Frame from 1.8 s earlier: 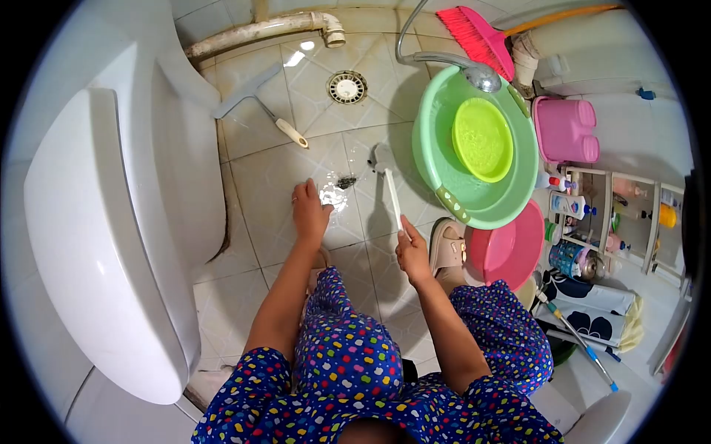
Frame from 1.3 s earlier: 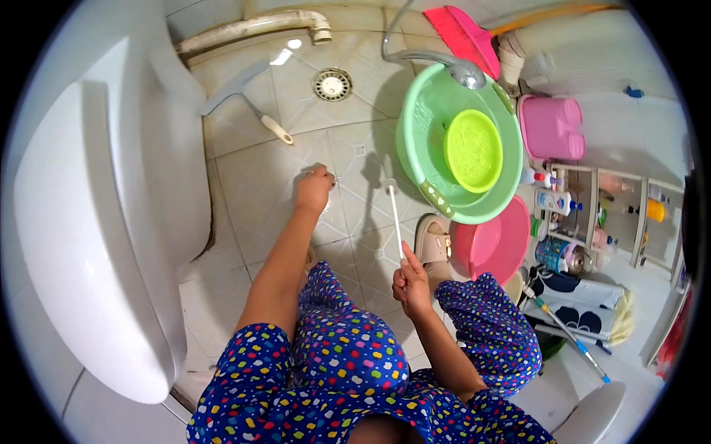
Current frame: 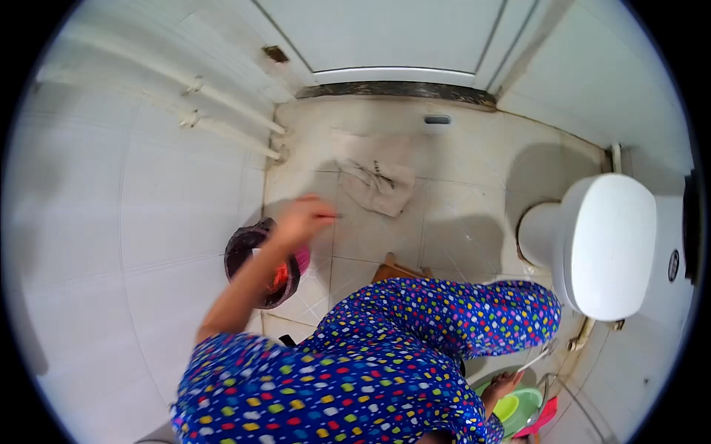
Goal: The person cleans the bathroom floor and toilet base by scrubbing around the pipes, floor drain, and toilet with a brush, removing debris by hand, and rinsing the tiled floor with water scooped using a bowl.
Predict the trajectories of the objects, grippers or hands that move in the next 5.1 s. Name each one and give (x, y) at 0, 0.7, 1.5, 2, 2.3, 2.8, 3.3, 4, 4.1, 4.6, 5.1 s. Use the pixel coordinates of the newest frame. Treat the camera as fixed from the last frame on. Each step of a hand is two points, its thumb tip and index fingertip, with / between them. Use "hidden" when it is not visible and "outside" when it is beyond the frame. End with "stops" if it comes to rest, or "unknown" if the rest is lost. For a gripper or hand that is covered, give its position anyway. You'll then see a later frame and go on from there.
white-handled scrub brush: (533, 361) (499, 360) (510, 352) (515, 353) (508, 354) (504, 362) (489, 367) (520, 333) (532, 320) (540, 318) (537, 354)
left hand: (331, 223)/(330, 217) (379, 204)/(393, 184) (518, 302)/(521, 298) (507, 273)/(507, 271) (353, 203)/(356, 199) (208, 292)/(213, 275) (393, 268)/(406, 253) (512, 333)/(511, 325) (514, 328)/(507, 321) (527, 320)/(520, 319) (552, 296)/(563, 292)
right hand: (517, 372)/(522, 368) (479, 371)/(486, 370) (491, 364)/(496, 362) (497, 369)/(501, 364) (485, 374)/(491, 368) (492, 375)/(497, 369) (473, 381)/(476, 375) (498, 352)/(505, 346) (507, 340)/(515, 334) (517, 335)/(524, 333) (518, 363)/(523, 361)

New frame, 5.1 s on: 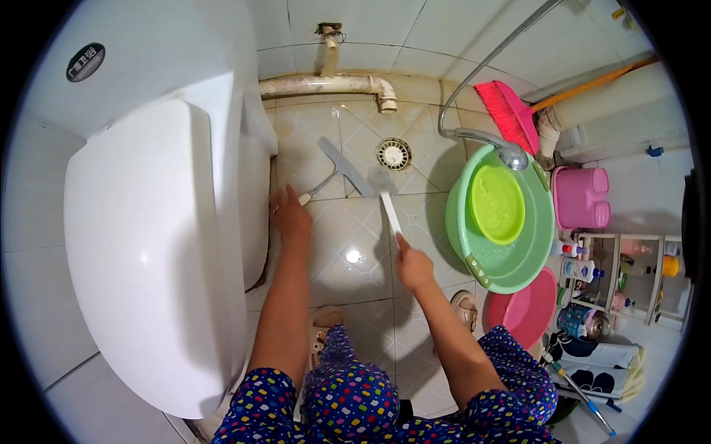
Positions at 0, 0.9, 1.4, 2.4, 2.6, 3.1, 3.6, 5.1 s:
white-handled scrub brush: (390, 211) (367, 120) (294, 197) (289, 184) (297, 248) (314, 238) (316, 259) (261, 324)
gray squeegee with cream handle: (323, 183) (297, 247) (275, 278) (268, 292) (270, 291) (279, 322) (254, 356) (229, 412)
left hand: (301, 209)/(291, 191) (301, 296)/(290, 278) (290, 315)/(281, 299) (279, 327)/(270, 310) (282, 328)/(273, 311) (279, 351)/(271, 336) (257, 380)/(249, 367) (257, 344)/(256, 332)
right hand: (401, 253)/(400, 236) (375, 150)/(372, 137) (317, 244)/(310, 222) (309, 230)/(303, 210) (321, 281)/(311, 260) (347, 269)/(331, 252) (360, 280)/(339, 268) outside/(580, 433)

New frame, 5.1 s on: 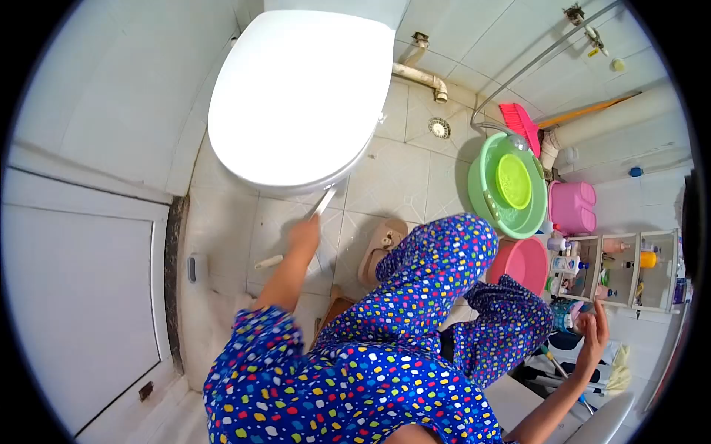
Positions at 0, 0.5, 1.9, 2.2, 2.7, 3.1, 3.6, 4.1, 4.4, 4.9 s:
white-handled scrub brush: (324, 202) (322, 199) (305, 217) (313, 223) (275, 182) (282, 186) (282, 185) (284, 190) (299, 203) (312, 219)
left hand: (314, 219)/(313, 213) (311, 215)/(313, 206) (326, 230)/(310, 224) (331, 235)/(320, 232) (288, 201)/(274, 193) (299, 203)/(283, 198) (302, 201)/(284, 194) (309, 211)/(287, 201) (323, 224)/(300, 212) (322, 239)/(310, 229)
right hand: (592, 317)/(596, 300) (595, 347)/(601, 334) (343, 232)/(336, 224) (330, 253)/(324, 239) (332, 260)/(319, 245) (342, 254)/(332, 241) (340, 256)/(328, 244) (345, 251)/(333, 239) (347, 248)/(334, 236) (356, 248)/(345, 236)

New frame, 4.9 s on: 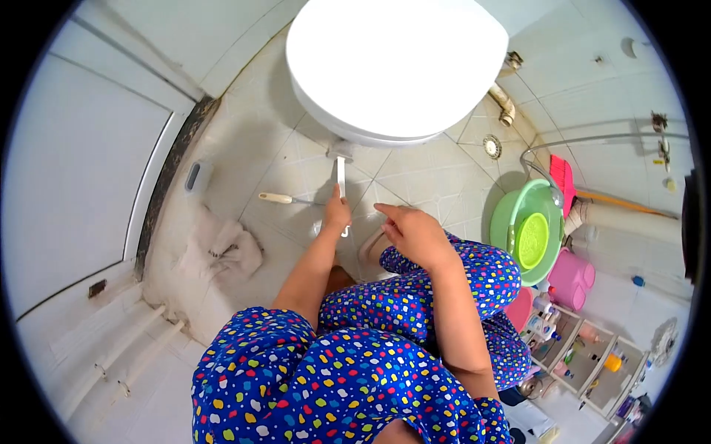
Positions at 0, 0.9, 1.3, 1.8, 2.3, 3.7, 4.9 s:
white-handled scrub brush: (341, 175) (355, 166) (371, 172) (384, 165) (413, 130) (354, 196) (333, 160)
small lime-green bowl: (532, 241) (532, 241) (532, 241) (525, 230) (519, 225) (482, 181) (441, 158)
left hand: (342, 200)/(334, 184) (325, 195)/(335, 175) (352, 196)/(358, 177) (366, 187)/(372, 169) (399, 149)/(400, 134) (330, 216)/(338, 198) (337, 178)/(332, 166)
right hand: (391, 226)/(383, 208) (419, 225)/(411, 208) (487, 231)/(488, 211) (517, 252)/(517, 257) (517, 246)/(514, 245) (494, 209)/(490, 205) (473, 169)/(466, 173)

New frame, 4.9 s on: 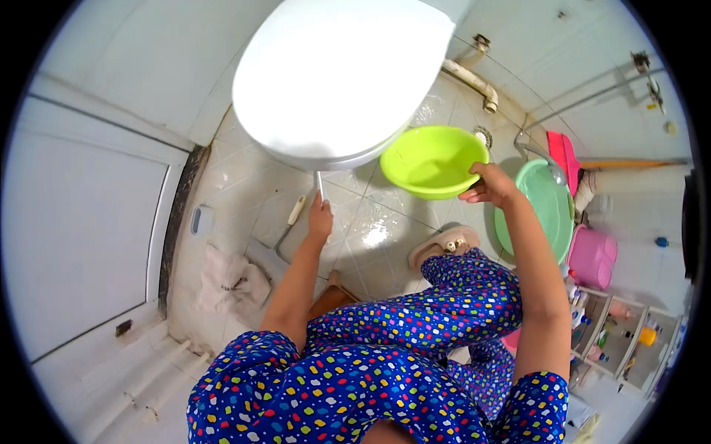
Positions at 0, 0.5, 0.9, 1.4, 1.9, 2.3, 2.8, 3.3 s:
white-handled scrub brush: (319, 184) (367, 152) (384, 143) (388, 141) (416, 100) (408, 113) (450, 143) (534, 207)
small lime-green bowl: (434, 162) (517, 188) (515, 205) (520, 200) (499, 126) (567, 170) (556, 248) (549, 232)
left hand: (326, 203)/(319, 191) (363, 187)/(362, 176) (382, 155)/(385, 157) (385, 145)/(387, 151) (414, 108)/(415, 111) (410, 128)/(410, 131) (445, 168)/(446, 153) (524, 220)/(526, 206)
right hand: (472, 167)/(465, 173) (542, 216)/(531, 215) (539, 233)/(528, 232) (543, 231)/(531, 227) (513, 149)/(528, 141) (574, 198)/(577, 193) (561, 270)/(561, 267) (549, 256)/(555, 257)

